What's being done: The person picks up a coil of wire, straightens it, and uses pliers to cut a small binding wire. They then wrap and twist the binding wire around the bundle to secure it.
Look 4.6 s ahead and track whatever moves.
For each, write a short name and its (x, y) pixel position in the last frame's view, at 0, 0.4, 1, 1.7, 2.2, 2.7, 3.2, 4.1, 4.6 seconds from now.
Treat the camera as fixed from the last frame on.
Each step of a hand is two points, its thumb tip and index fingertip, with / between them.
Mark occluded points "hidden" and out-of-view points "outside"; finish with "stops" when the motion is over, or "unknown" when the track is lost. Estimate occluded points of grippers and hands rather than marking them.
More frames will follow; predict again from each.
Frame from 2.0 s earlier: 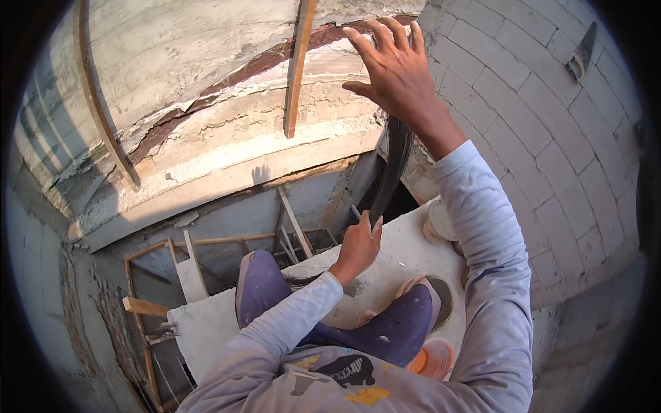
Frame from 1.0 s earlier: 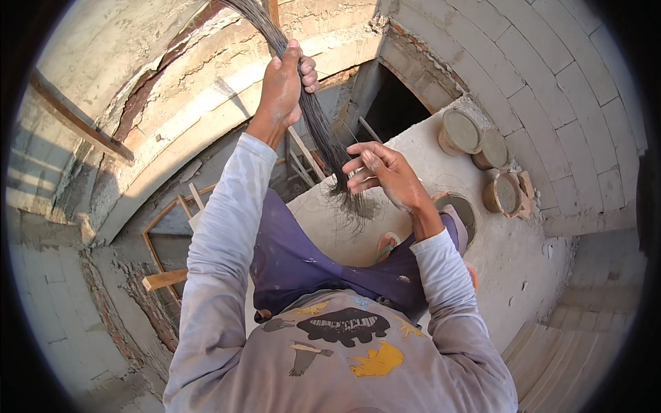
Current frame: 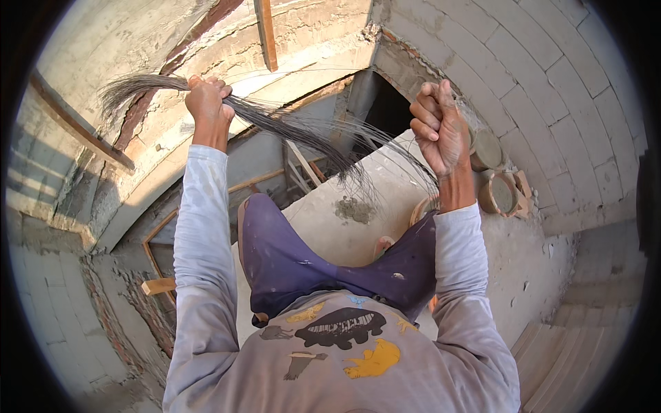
bundle of thin dark wires: (240, 105) (226, 106) (223, 105) (289, 128) (298, 140) (298, 147) (299, 152) (303, 141) (297, 134)
left hand: (195, 73)/(205, 76) (184, 72)/(190, 76) (159, 81)/(160, 86) (228, 93)/(229, 101) (239, 106)/(244, 113) (242, 110)/(250, 119) (241, 116)/(254, 123) (252, 105)/(265, 115) (239, 98)/(255, 107)
right hand: (412, 90)/(396, 102) (388, 154)/(389, 155) (389, 178)/(387, 167) (455, 223)/(455, 224) (462, 226)/(459, 231) (454, 223)/(452, 222) (452, 227)/(455, 221) (464, 205)/(467, 198) (459, 210)/(460, 204)

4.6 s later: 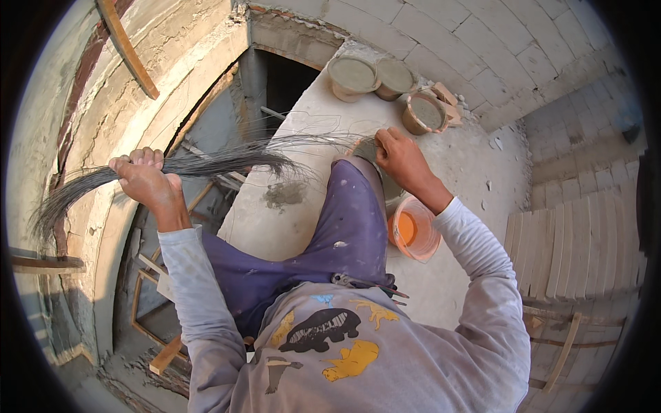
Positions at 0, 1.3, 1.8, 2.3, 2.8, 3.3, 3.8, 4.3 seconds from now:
bundle of thin dark wires: (176, 165) (167, 173) (163, 163) (157, 159) (147, 163) (149, 163) (144, 164) (119, 173)
left hand: (113, 160)/(129, 160) (106, 164)/(118, 168) (98, 156)/(109, 158) (90, 147)/(103, 148) (78, 155)/(86, 160) (71, 153)/(83, 158) (59, 153)/(72, 160) (37, 169)/(47, 174)
right hand: (383, 152)/(382, 145) (402, 148)/(397, 146) (398, 171)/(394, 159) (393, 179)/(399, 154) (351, 184)/(350, 184) (366, 181)/(369, 185) (359, 185)/(367, 177) (301, 184)/(305, 181)

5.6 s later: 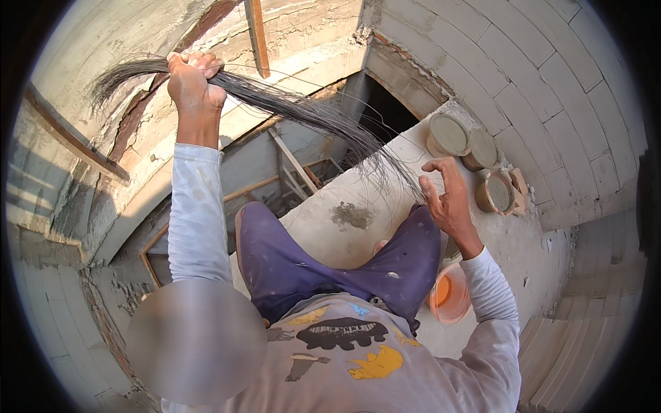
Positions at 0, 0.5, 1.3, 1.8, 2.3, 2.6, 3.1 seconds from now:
bundle of thin dark wires: (240, 88) (233, 88) (241, 70) (241, 68) (244, 66) (244, 72) (248, 74)
left hand: (175, 53)/(186, 59) (185, 63)/(196, 66) (224, 44)/(240, 53) (234, 43)/(243, 50) (248, 38)/(253, 47) (250, 43)/(253, 52) (254, 45)/(257, 56)
right hand: (422, 177)/(430, 166) (436, 141)/(436, 145) (312, 63)/(313, 65) (306, 85)/(315, 78) (308, 75)/(322, 78) (333, 58)/(337, 70) (333, 74)/(329, 80)

